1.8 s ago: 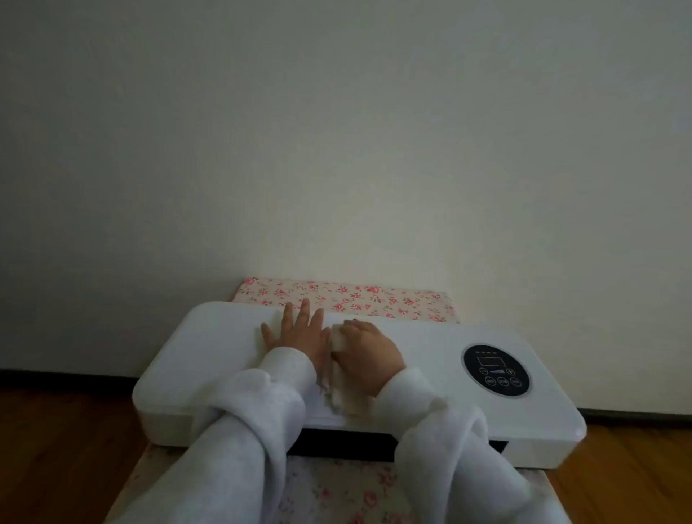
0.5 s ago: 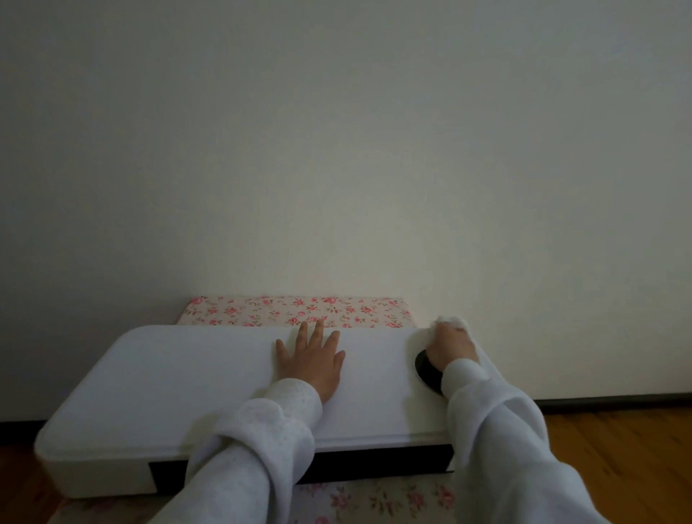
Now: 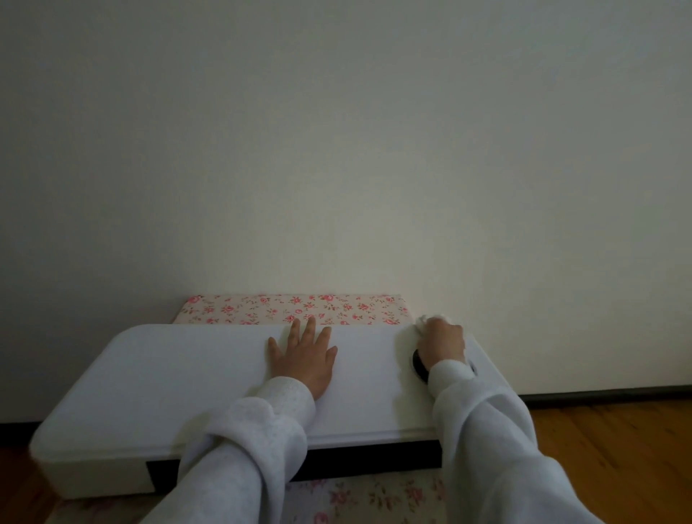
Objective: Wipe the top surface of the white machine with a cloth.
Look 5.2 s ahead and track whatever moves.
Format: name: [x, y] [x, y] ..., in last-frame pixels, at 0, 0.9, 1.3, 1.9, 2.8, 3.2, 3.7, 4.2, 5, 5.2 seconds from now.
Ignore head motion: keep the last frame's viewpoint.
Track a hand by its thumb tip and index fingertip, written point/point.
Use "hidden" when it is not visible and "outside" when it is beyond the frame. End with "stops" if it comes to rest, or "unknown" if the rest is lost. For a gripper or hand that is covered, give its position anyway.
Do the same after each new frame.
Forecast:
white cloth: [430, 324] [445, 335] [472, 343] [436, 368] [405, 338] [361, 330] [321, 330] [352, 345] [313, 367] [355, 341]
left hand: [331, 343]/[325, 321] [321, 349]/[316, 327] [318, 351]/[314, 328] [313, 353]/[309, 329] [283, 353]/[280, 329] [283, 350]/[279, 327] [278, 350]/[273, 328] [275, 357]/[270, 334] [257, 363]/[252, 338] [251, 363]/[245, 340]
right hand: [436, 336]/[427, 326] [433, 355]/[430, 349] [468, 362]/[464, 355] [434, 391]/[427, 382] [409, 344]/[409, 347] [369, 353]/[367, 346] [343, 350]/[338, 338] [373, 370]/[366, 364] [329, 394]/[325, 384] [365, 359]/[361, 350]

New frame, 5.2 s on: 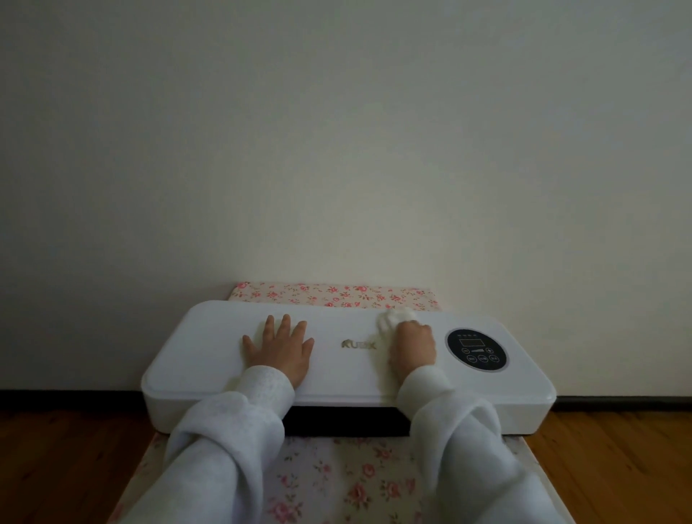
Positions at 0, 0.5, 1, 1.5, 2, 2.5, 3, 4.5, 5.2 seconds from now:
white cloth: [396, 322] [355, 307] [360, 323] [319, 352] [345, 313] [305, 304] [279, 324] [251, 317] [270, 308]
left hand: [307, 335]/[300, 316] [299, 334]/[292, 315] [301, 334]/[294, 316] [293, 337]/[287, 322] [279, 332]/[273, 321] [268, 330]/[261, 314] [263, 329]/[258, 311] [229, 328]/[226, 314] [228, 326]/[223, 312]
right hand: [406, 338]/[401, 332] [376, 319]/[372, 312] [367, 342]/[363, 329] [338, 368]/[332, 360] [344, 332]/[346, 318] [317, 318]/[315, 308] [285, 337]/[284, 338] [267, 327]/[268, 317] [281, 318]/[282, 314]

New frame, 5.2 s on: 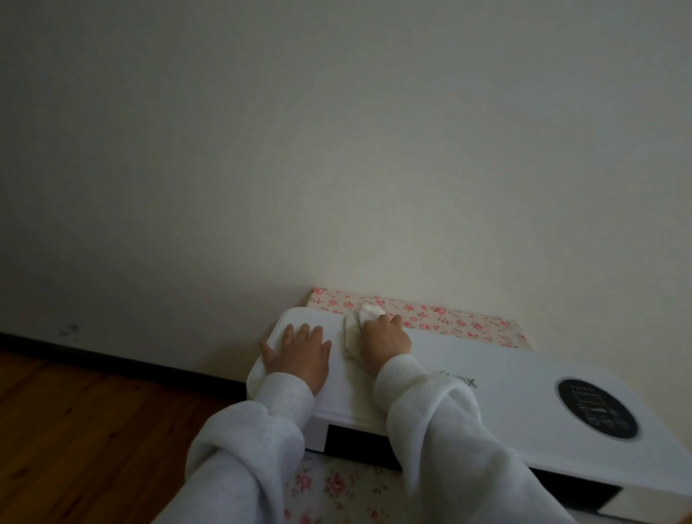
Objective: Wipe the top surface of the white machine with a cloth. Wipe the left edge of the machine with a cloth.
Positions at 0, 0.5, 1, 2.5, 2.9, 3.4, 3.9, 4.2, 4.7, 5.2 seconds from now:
white cloth: [361, 323] [321, 313] [294, 307] [271, 329] [289, 305] [261, 337] [263, 335] [270, 327] [243, 380] [244, 389]
left hand: [325, 338]/[317, 321] [307, 335]/[307, 316] [295, 340]/[296, 308] [287, 349]/[291, 328] [300, 312]/[288, 321] [264, 325]/[275, 324] [275, 326]/[284, 329] [278, 320]/[290, 320] [264, 353]/[275, 355] [259, 360]/[272, 376]
right hand: [373, 336]/[371, 331] [331, 324]/[328, 322] [306, 319]/[300, 322] [344, 357]/[321, 359] [353, 357]/[330, 360] [354, 352]/[332, 355] [353, 353]/[331, 354] [353, 352]/[331, 354] [353, 354]/[331, 355] [354, 363]/[333, 357]

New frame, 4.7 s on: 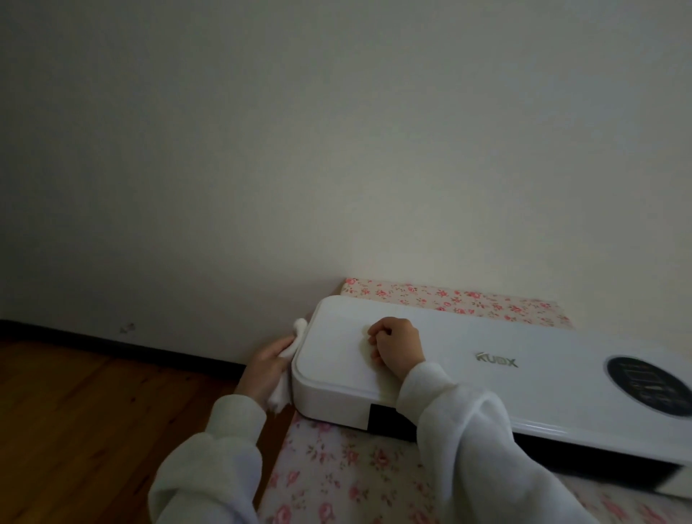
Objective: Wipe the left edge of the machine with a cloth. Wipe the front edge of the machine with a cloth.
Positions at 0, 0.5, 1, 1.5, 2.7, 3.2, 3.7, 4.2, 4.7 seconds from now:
white cloth: [289, 362] [290, 370] [322, 398] [375, 408] [482, 428] [537, 445] [546, 445] [557, 447] [645, 463]
left hand: [306, 337]/[317, 339] [302, 343]/[316, 358] [350, 419]/[333, 386] [337, 403]/[350, 400] [368, 384]/[373, 371] [418, 395]/[419, 387] [433, 397]/[435, 391] [459, 402]/[460, 395] [470, 409]/[475, 396]
right hand: [390, 337]/[369, 338] [392, 345]/[371, 341] [386, 358]/[367, 350] [345, 456]/[347, 424] [478, 435]/[491, 423] [527, 449]/[546, 442] [538, 447]/[550, 441] [571, 456]/[578, 463] [642, 468]/[635, 475]

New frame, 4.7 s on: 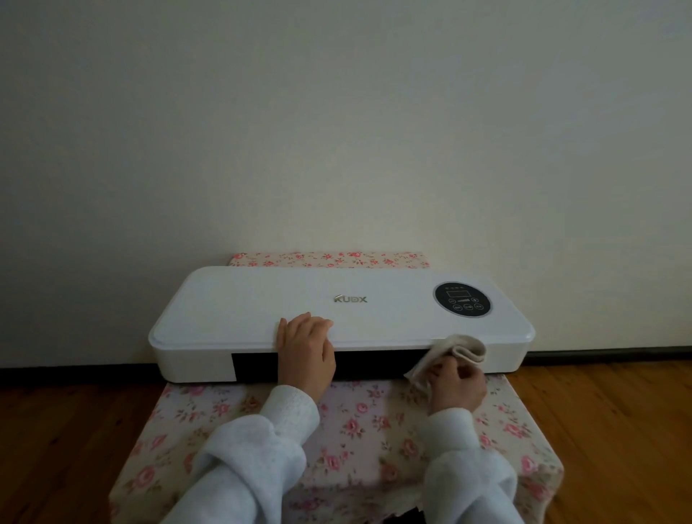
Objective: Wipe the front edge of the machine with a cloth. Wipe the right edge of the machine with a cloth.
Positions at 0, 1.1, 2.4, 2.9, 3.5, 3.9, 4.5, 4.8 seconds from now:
white cloth: [450, 354] [488, 357] [535, 335] [513, 294] [496, 278] [470, 264] [445, 263] [456, 262]
left hand: [319, 342]/[327, 331] [354, 337]/[361, 331] [398, 304]/[398, 308] [404, 299]/[399, 299] [384, 289]/[378, 282] stops
right hand: [446, 358]/[446, 365] [493, 358]/[501, 361] [535, 347]/[521, 346] [511, 300]/[509, 318] [493, 275]/[498, 291] [482, 266]/[479, 272] [455, 262]/[452, 264] [455, 267]/[454, 273]

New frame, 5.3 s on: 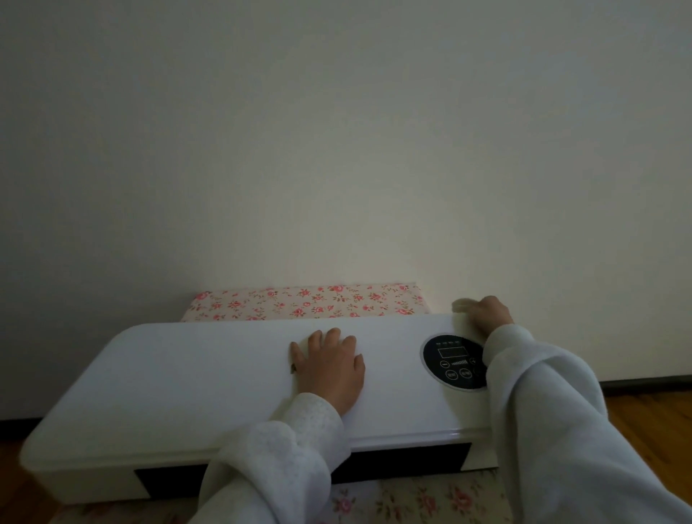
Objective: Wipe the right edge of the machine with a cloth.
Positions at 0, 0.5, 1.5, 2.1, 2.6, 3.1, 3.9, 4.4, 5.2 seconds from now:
white cloth: [463, 306] [430, 310] [411, 309] [375, 309] [396, 312] [365, 312] [319, 310] [300, 312] [288, 314]
left hand: [358, 349]/[352, 334] [358, 350]/[353, 335] [358, 350]/[352, 335] [357, 351]/[353, 335] [358, 351]/[352, 338] [332, 345]/[333, 329] [266, 349]/[262, 339] [266, 348]/[260, 335] [225, 343]/[220, 335]
right hand: [462, 311]/[457, 317] [432, 312]/[440, 314] [413, 313]/[419, 309] [376, 307]/[386, 309] [402, 311]/[404, 308] [368, 310]/[372, 315] [334, 306]/[336, 314] [320, 307]/[322, 314] [282, 315]/[300, 318]

